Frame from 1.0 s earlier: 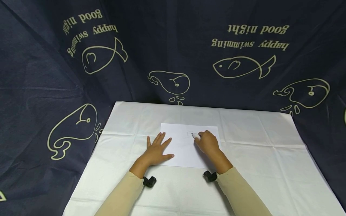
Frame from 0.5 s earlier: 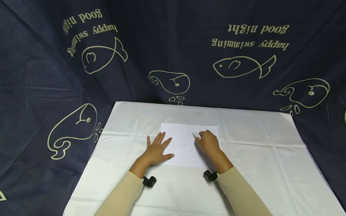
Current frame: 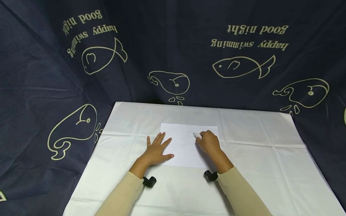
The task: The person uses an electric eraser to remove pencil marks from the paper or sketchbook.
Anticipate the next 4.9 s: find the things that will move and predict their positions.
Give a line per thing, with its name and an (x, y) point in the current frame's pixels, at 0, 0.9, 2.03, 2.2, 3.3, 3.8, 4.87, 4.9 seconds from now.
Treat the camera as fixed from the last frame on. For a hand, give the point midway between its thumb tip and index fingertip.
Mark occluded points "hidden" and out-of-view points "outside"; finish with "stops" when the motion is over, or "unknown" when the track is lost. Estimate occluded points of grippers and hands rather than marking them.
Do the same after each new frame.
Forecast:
white electric eraser: (198, 136) (196, 136) (192, 136) (192, 137) (191, 136) (192, 134) (195, 133) (195, 133)

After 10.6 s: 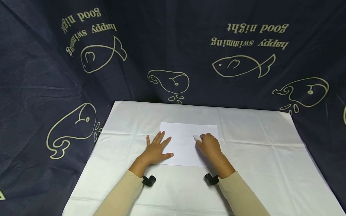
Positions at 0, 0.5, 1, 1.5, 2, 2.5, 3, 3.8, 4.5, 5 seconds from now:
white electric eraser: (198, 139) (194, 139) (192, 139) (190, 139) (190, 138) (191, 142) (195, 135) stops
right hand: (203, 140) (199, 141) (197, 141) (194, 141) (194, 141) (195, 145) (200, 137) stops

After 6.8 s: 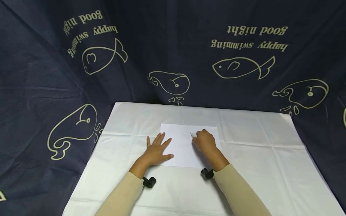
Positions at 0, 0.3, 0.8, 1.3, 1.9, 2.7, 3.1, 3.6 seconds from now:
white electric eraser: (194, 135) (195, 136) (195, 135) (195, 136) (199, 136) (213, 142) (215, 144) (216, 146)
white sheet of paper: (189, 146) (189, 146) (189, 146) (189, 146) (189, 146) (181, 145) (179, 145) hidden
right hand: (200, 137) (200, 138) (200, 137) (200, 137) (201, 137) (215, 139) (218, 141) (219, 142)

